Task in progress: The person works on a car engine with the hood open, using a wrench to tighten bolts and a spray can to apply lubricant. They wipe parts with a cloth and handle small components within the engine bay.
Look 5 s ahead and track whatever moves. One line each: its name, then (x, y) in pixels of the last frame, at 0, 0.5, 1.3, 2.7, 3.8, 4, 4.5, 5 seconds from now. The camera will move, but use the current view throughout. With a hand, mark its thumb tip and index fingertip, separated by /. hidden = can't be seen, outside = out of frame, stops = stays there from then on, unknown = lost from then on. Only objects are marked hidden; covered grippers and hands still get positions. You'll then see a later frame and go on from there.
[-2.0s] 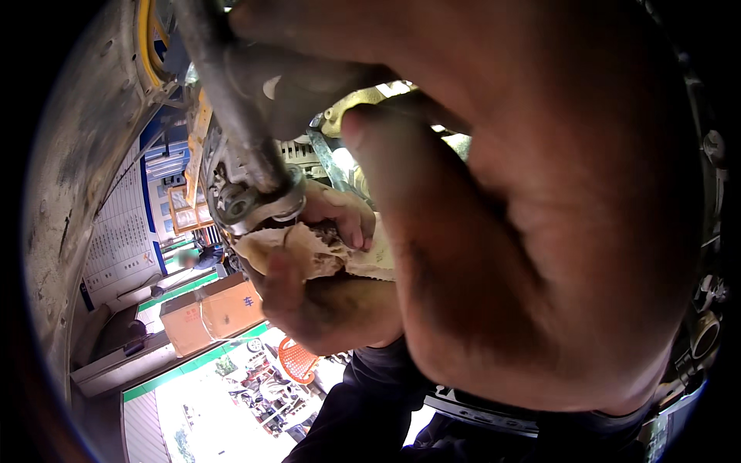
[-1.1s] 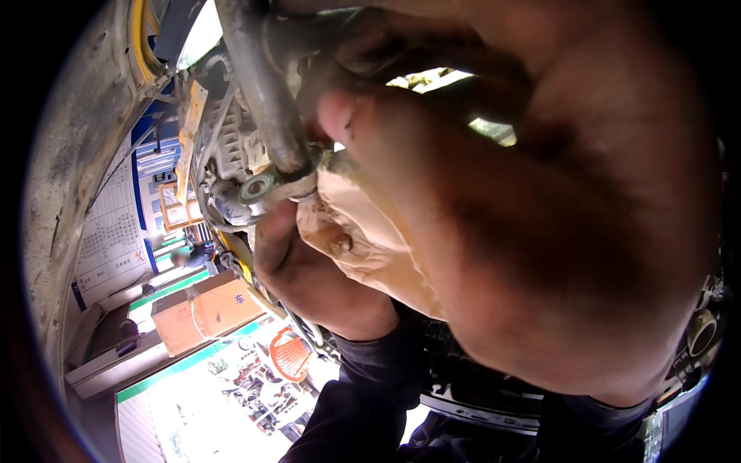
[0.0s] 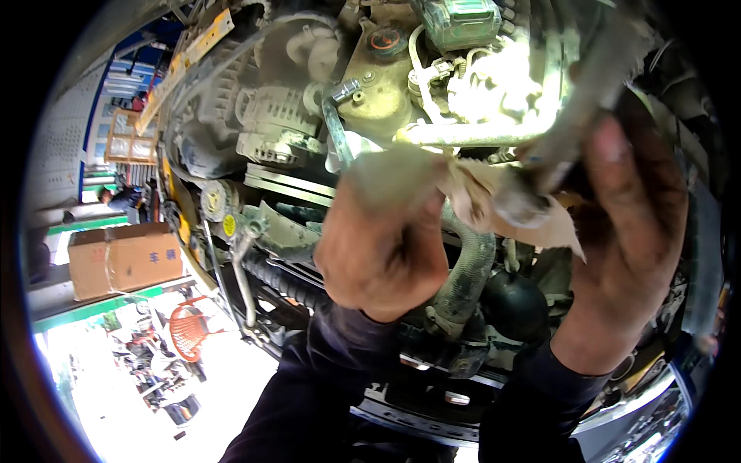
metal A/C hose pipe with flange fitting: (585, 110) (685, 98) (595, 95) hidden (641, 97) (607, 99) (590, 99) (641, 95)
crumpled white wiping tissue: (504, 206) (526, 212) (523, 252) (523, 234) (529, 230) (517, 241) (503, 248) (516, 230)
left hand: (427, 177)/(437, 154) (512, 210)/(506, 168) (509, 217)/(537, 197) (491, 221)/(509, 202) (536, 256)/(551, 225) (523, 231)/(549, 217) (492, 219)/(527, 223) (503, 226)/(492, 208)
right hand: (616, 176)/(600, 85) (711, 195)/(684, 91) (602, 121)/(583, 78) unknown

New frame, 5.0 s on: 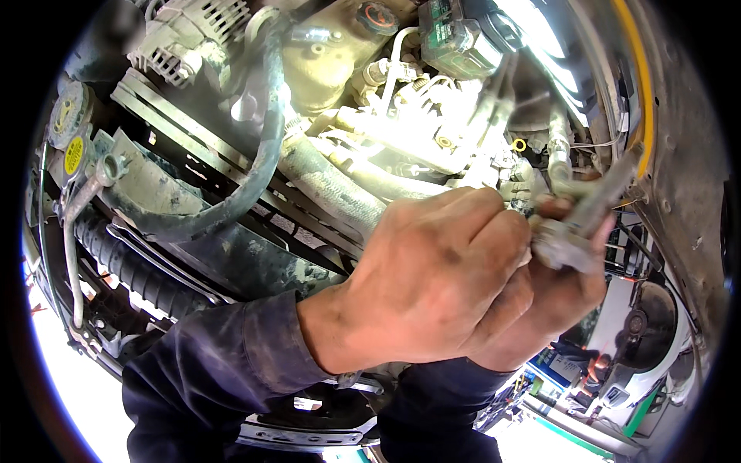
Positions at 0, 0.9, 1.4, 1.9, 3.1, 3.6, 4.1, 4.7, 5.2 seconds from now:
metal A/C hose pipe with flange fitting: (602, 199) (658, 237) (646, 236) (669, 250) (639, 225) (635, 232) (627, 235) (660, 238) (540, 204)
crumpled white wiping tissue: (505, 255) (522, 233) (491, 258) (524, 313) hidden hidden (586, 305) (217, 396) outside
left hand: (506, 251)/(506, 235) (490, 254)/(514, 240) (487, 258)/(503, 244) (503, 294)/(535, 287) (572, 396)/(573, 381) (571, 366)/(570, 363) (611, 312)/(599, 298) (257, 387)/(262, 377) outside
right hand: (619, 241)/(599, 181) (644, 265)/(643, 244) (645, 267)/(642, 245) (654, 269)/(654, 260) (651, 269)/(647, 238) (644, 268)/(643, 252) (639, 263)/(627, 237) (616, 235)/(599, 201) (479, 224)/(473, 202)

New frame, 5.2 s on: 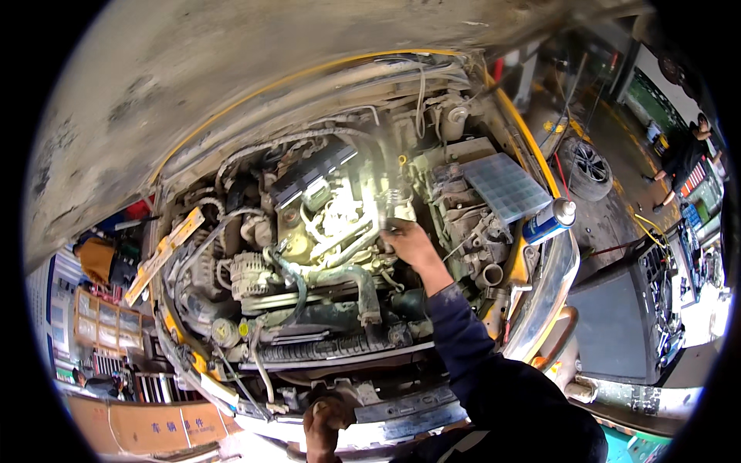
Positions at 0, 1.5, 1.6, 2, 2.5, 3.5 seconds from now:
metal A/C hose pipe with flange fitting: (380, 203) (389, 189) stops
crumpled white wiping tissue: (318, 409) (310, 400) (305, 411) (305, 416) hidden hidden
left hand: (329, 409)/(337, 411) (309, 401)/(320, 407) (303, 402)/(315, 408) (303, 410)/(315, 415) outside outside
right hand: (385, 232)/(388, 223) (488, 179)/(492, 178) (488, 179)/(491, 176) (489, 169)/(486, 158) (464, 334)/(465, 320) outside

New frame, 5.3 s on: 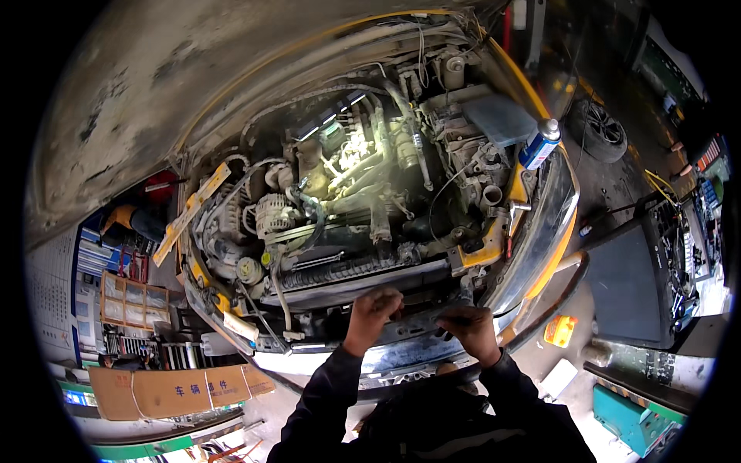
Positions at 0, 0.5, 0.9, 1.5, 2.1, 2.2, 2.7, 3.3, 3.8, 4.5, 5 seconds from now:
metal A/C hose pipe with flange fitting: (419, 150) (419, 138) (411, 105) (382, 57) (381, 60) (381, 59) (384, 52) (390, 55) (397, 59) stops
small green O-ring: hidden (464, 210) (447, 184) (397, 116) (397, 124) (398, 124) (396, 121) (394, 120) (393, 117) (396, 120) (398, 121)
left hand: (398, 299)/(400, 297) (429, 178)/(431, 182) (406, 141)/(411, 142) (391, 120)/(382, 97) (397, 129)/(390, 111) (397, 130)/(391, 113) (398, 115)/(387, 111) (398, 117)/(391, 109) (397, 115)/(392, 105) (397, 121)/(395, 107) (397, 123)/(398, 108)
right hand: (441, 322)/(441, 319) (466, 210)/(462, 214) (449, 183)/(448, 184) (401, 115)/(403, 111) (403, 125)/(406, 118) (405, 124)/(406, 117) (405, 125)/(405, 120) (403, 123)/(402, 118) (404, 124)/(404, 114) (402, 126)/(405, 115) (412, 126)/(409, 116)

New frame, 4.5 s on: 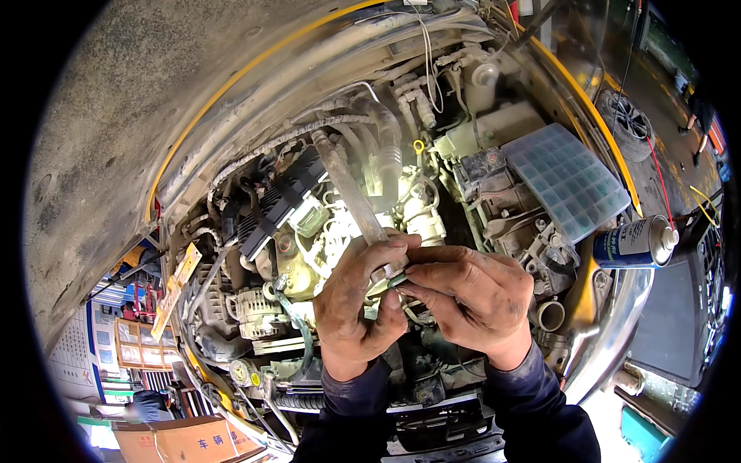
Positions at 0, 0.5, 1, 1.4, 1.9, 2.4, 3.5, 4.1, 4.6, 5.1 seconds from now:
metal A/C hose pipe with flange fitting: (353, 200) (364, 200) (352, 196) (359, 193) (334, 197) (314, 216) (433, 259) (404, 371) (404, 371) hidden
small green O-ring: (397, 280) (404, 279) (420, 275) (425, 272) (411, 277) hidden hidden hidden hidden hidden
left hand: (401, 284)/(393, 246) (400, 285)/(401, 243) (399, 311)/(422, 244) (404, 312)/(423, 240) (394, 303)/(410, 240) (377, 287)/(347, 267) (425, 287)/(431, 261) outside outside outside
right hand: (413, 284)/(418, 270) (434, 278)/(428, 267) (425, 285)/(457, 266) (422, 285)/(445, 274) (434, 259)/(416, 289) (424, 273)/(437, 273) outside outside outside/(503, 462) outside

